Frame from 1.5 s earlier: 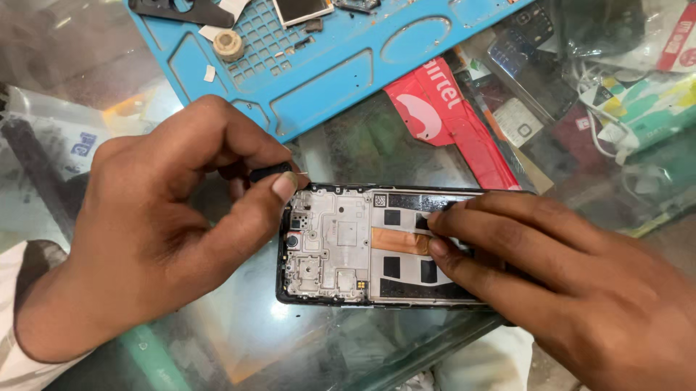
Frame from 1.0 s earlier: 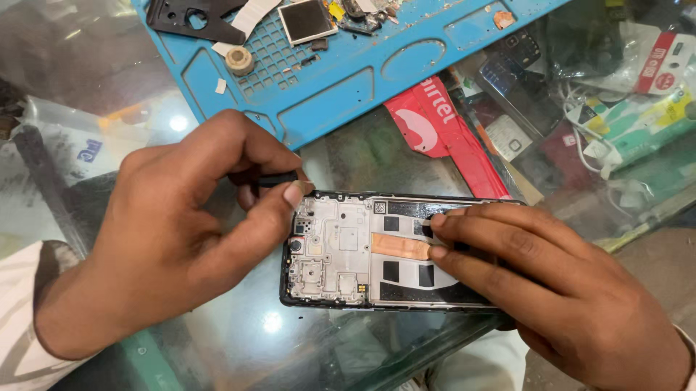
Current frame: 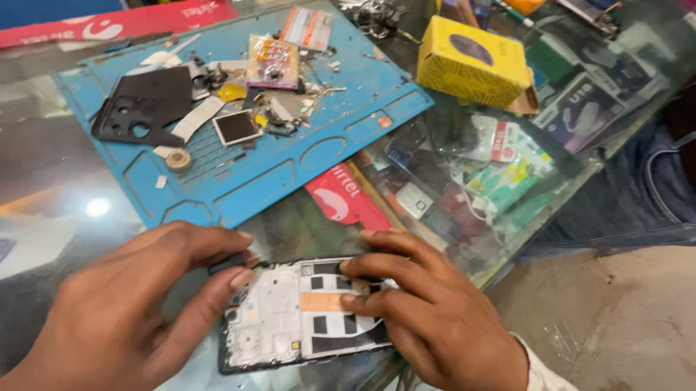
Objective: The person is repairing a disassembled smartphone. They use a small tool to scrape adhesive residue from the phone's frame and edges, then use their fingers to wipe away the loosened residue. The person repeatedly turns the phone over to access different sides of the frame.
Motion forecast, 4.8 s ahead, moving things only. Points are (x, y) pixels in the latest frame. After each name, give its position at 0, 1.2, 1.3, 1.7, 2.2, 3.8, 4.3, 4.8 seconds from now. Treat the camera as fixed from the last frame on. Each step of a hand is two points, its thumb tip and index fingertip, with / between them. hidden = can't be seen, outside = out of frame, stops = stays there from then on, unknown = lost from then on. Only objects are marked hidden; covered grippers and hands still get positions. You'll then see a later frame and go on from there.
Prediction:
disassembled smartphone frame: (318, 312) (345, 296) (346, 296) (346, 299) (349, 297) (387, 297) (403, 311) (423, 327)
small black screwdriver: (228, 263) (210, 228) stops
left hand: (241, 284)/(236, 244) (227, 236)/(222, 200) (227, 236)/(223, 200) (227, 238)/(224, 204) (232, 239)/(225, 202) (228, 230)/(219, 204) stops
right hand: (383, 318)/(348, 299) (372, 348)/(385, 278) (376, 349)/(373, 288) (371, 342)/(382, 294) (380, 362)/(377, 285) (454, 359)/(474, 287) unknown

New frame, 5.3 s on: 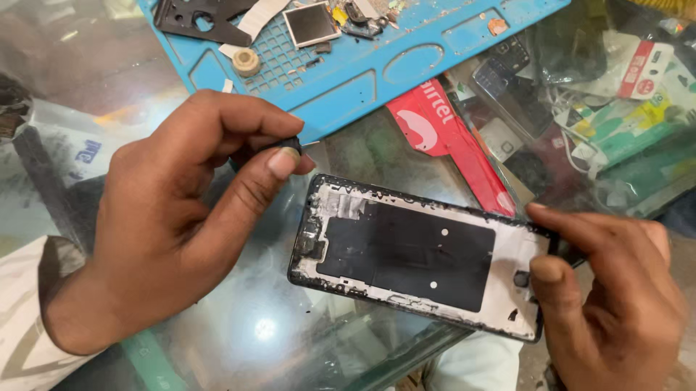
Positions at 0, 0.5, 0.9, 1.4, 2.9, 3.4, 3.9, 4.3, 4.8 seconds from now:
disassembled smartphone frame: (422, 256) (414, 254) (422, 251) (424, 252) (351, 284) (335, 297) (358, 311) (366, 310) (373, 318)
small black screwdriver: (274, 147) (275, 151) (266, 151) (276, 151) (303, 165) (337, 241) (395, 241) (382, 245) (384, 252)
left hand: (283, 160)/(282, 129) (286, 161)/(284, 133) (287, 163)/(285, 134) (289, 170)/(287, 135) (310, 181)/(310, 153) (362, 238)/(368, 193) (424, 255)/(410, 231) (414, 260)/(412, 237) (422, 271)/(410, 257)
right hand: (529, 256)/(550, 218) (491, 354)/(550, 232) (501, 342)/(548, 230) (493, 345)/(550, 240) (413, 361)/(436, 322) (405, 372)/(421, 306) (421, 359)/(441, 309) (429, 343)/(441, 308) (430, 350)/(448, 310)

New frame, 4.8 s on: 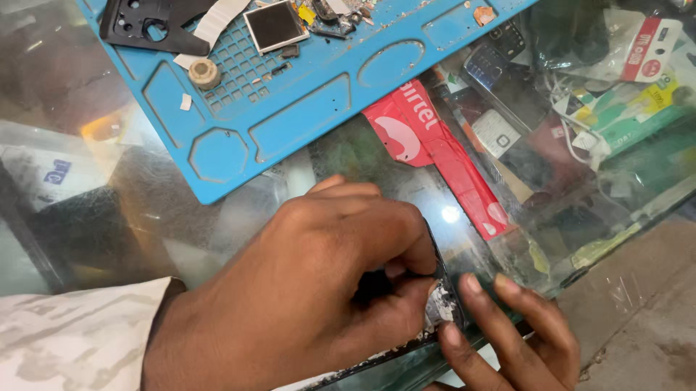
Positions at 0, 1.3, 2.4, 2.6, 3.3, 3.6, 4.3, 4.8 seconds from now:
disassembled smartphone frame: (370, 337) (368, 325) (360, 323) stops
small black screwdriver: (377, 282) (417, 260) hidden hidden (433, 248) (429, 247) (418, 247) (408, 255)
left hand: (421, 303)/(407, 288) (432, 283)/(436, 259) (433, 278)/(434, 260) (442, 293)/(434, 270) (446, 285)/(438, 263) (450, 284)/(432, 267) (448, 280)/(426, 263) (448, 282)/(423, 264)
right hand: (431, 369)/(449, 324) (417, 372)/(447, 317) (417, 378)/(447, 325) (418, 376)/(446, 324) (419, 378)/(451, 326) (426, 372)/(454, 323) (419, 377)/(454, 322) (428, 366)/(453, 320)

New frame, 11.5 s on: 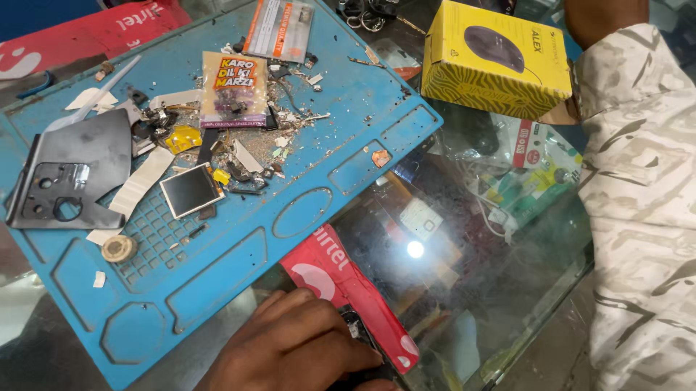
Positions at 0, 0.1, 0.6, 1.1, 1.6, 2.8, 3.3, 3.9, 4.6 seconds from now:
disassembled smartphone frame: (357, 337) (357, 337) (357, 337) outside outside outside outside stops
small black screwdriver: (353, 380) (356, 379) (343, 373) outside outside outside outside outside outside
left hand: (384, 390)/(370, 362) (384, 390)/(370, 362) (383, 379)/(380, 353) outside/(369, 376) outside outside outside/(357, 387) outside/(356, 388) outside/(350, 390)

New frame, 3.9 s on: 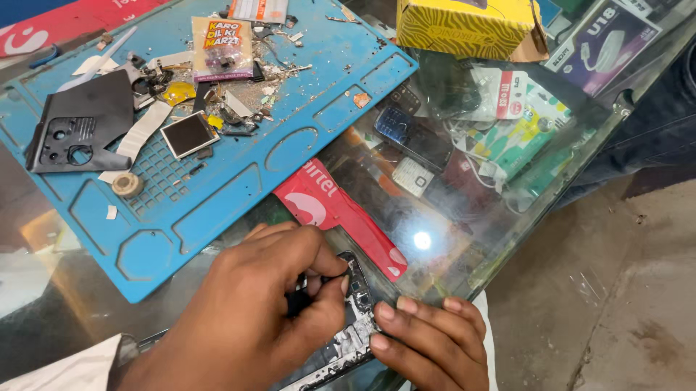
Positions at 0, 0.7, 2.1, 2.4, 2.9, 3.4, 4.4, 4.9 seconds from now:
small black screwdriver: (302, 295) (310, 296) (297, 299) (298, 300) (297, 302) (301, 305) (302, 316) (306, 315)
left hand: (339, 300)/(328, 280) (343, 289)/(322, 281) (337, 298)/(325, 281) (339, 296)/(323, 283) (338, 299)/(322, 286) (338, 305)/(326, 291) (334, 312)/(322, 304) (332, 310)/(320, 306)
right hand: (389, 357)/(381, 339) (391, 358)/(383, 340) (396, 369)/(383, 340) (398, 373)/(382, 340) (395, 356)/(382, 345) (392, 355)/(383, 345) (391, 357)/(385, 347) (398, 357)/(385, 346)

